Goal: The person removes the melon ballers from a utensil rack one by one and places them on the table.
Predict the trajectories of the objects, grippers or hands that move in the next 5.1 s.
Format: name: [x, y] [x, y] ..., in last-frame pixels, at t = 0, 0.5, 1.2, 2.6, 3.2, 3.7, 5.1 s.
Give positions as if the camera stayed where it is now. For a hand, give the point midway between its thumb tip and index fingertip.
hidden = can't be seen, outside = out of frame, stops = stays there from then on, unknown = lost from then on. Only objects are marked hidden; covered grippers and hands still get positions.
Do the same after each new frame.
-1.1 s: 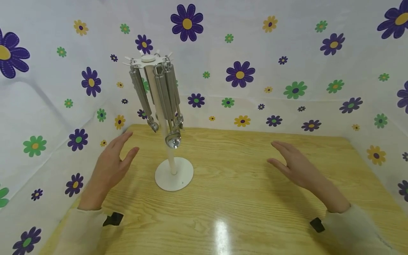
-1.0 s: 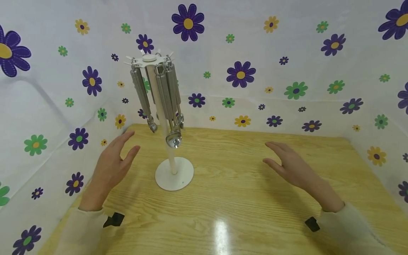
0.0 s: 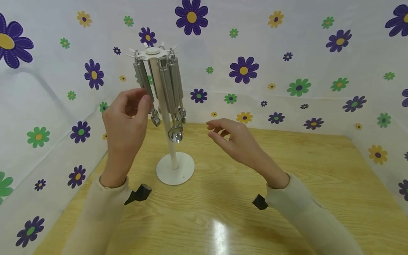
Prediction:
large steel melon baller: [170, 102] [170, 102] [167, 102] [160, 106] [169, 106] [215, 115] [239, 149]
left hand: [149, 95] [146, 65] [150, 59] [136, 58] [140, 57] [138, 58] [135, 59]
right hand: [209, 130] [192, 115] [172, 108] [160, 108] [168, 106] [211, 113] [235, 142]

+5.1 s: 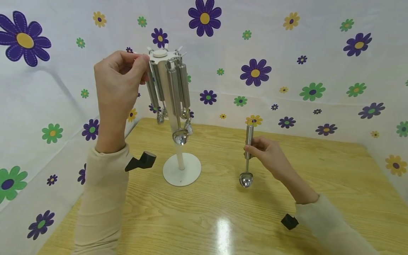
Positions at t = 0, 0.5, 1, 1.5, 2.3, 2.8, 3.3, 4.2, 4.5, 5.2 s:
large steel melon baller: [248, 152] [236, 153] [229, 155] [229, 155] [230, 155] [228, 157] [227, 158] stops
right hand: [245, 146] [234, 147] [227, 147] [227, 147] [228, 147] [228, 147] [226, 151] [226, 152] [226, 152] [228, 147]

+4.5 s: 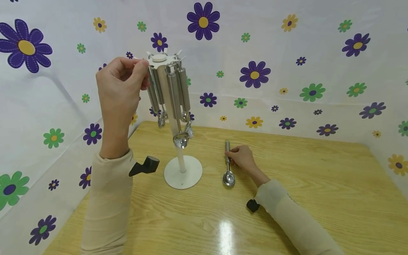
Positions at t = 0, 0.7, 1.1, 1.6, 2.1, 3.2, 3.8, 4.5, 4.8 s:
large steel melon baller: [176, 109] [176, 109] [176, 109] [176, 109] [176, 109] [172, 115] [188, 113] [215, 125] [230, 134]
right hand: [227, 153] [229, 149] [221, 142] [208, 125] [195, 106] [174, 104] [185, 107] [212, 119] [227, 127]

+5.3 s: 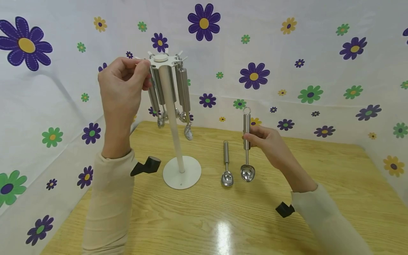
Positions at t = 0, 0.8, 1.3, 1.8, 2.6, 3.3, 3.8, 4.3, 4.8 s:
large steel melon baller: [247, 144] [243, 161] [241, 162] [242, 161] [241, 162] [240, 163] stops
right hand: [244, 136] [241, 151] [238, 152] [239, 151] [239, 152] [238, 151] [236, 152] [236, 154] [237, 156]

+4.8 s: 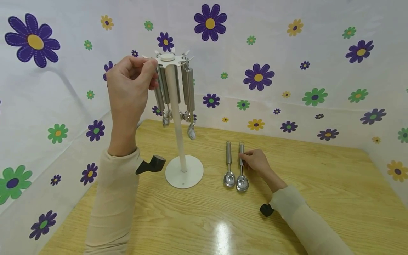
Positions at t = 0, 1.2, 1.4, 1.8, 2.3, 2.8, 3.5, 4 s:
large steel melon baller: [191, 103] [191, 103] [191, 103] [191, 103] [191, 104] [196, 105] [192, 111] [196, 112]
left hand: [158, 65] [159, 64] [157, 61] [165, 63] [173, 66] [166, 64] [162, 61] [164, 61]
right hand: [240, 157] [222, 122] [216, 112] [207, 94] [195, 94] [192, 99] [187, 107] [191, 108]

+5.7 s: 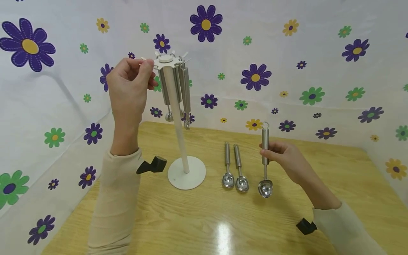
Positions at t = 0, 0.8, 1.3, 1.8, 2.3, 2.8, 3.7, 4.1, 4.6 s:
large steel melon baller: [265, 159] [270, 168] [264, 168] [259, 162] [258, 161] [256, 164] [254, 165] stops
right hand: [259, 150] [264, 158] [259, 159] [254, 153] [252, 153] [252, 156] [251, 158] [251, 157] [253, 146]

